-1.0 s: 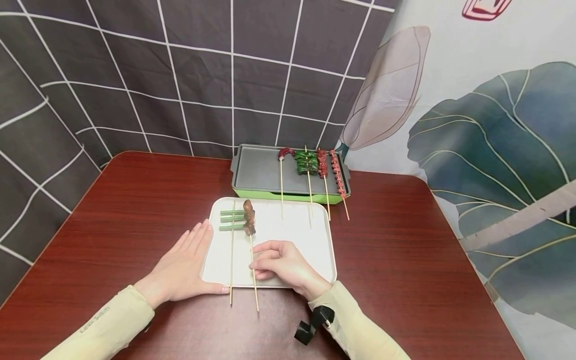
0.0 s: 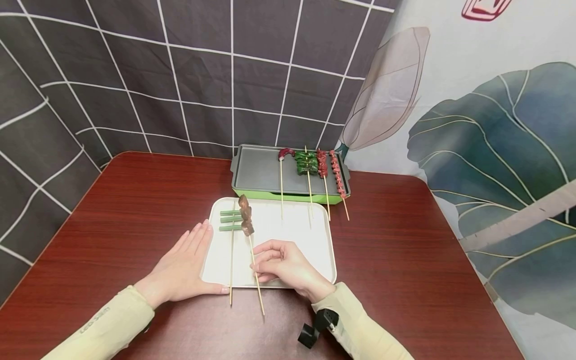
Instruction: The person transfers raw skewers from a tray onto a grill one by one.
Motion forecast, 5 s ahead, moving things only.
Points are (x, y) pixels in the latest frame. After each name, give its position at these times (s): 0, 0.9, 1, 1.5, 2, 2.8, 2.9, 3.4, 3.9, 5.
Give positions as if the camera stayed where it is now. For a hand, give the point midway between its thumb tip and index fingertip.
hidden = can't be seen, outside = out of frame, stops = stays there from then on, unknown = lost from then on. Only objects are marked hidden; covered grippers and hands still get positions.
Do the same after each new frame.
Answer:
brown meat skewer: (248, 226) (252, 206) (253, 203) (257, 189) (265, 180) (270, 160) (270, 159) (269, 163) stops
right hand: (256, 263) (260, 242) (261, 238) (265, 224) (270, 211) (273, 181) (273, 180) (272, 183) (271, 184) (266, 180)

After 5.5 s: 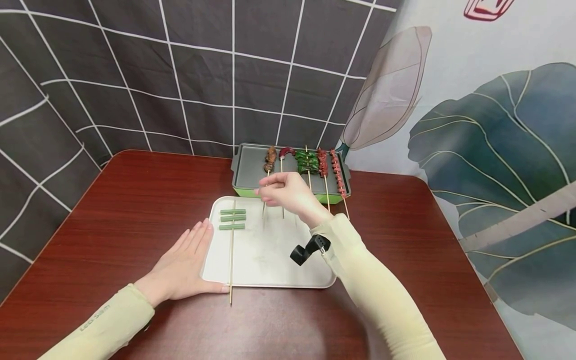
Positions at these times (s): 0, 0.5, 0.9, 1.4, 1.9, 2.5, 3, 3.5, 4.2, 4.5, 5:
right hand: (261, 188) (255, 200) (250, 213) (246, 232) (242, 247) (239, 256) (235, 261) stops

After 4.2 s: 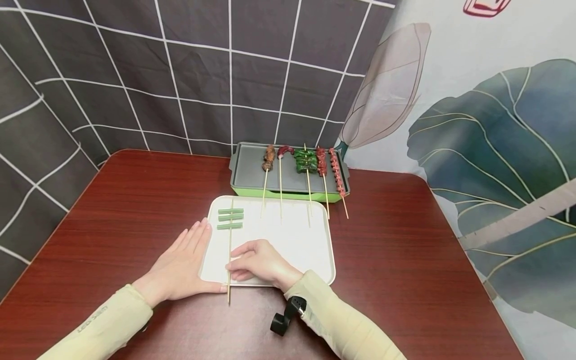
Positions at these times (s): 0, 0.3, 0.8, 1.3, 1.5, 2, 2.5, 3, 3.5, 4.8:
green bean skewer: (230, 226) (231, 225) (226, 224) (227, 221) (227, 218) (226, 215) (226, 211) (227, 203) (232, 195) (242, 185)
right hand: (230, 263) (232, 263) (233, 262) (235, 260) (236, 259) (235, 256) (234, 254) (236, 248) (241, 241) (249, 228)

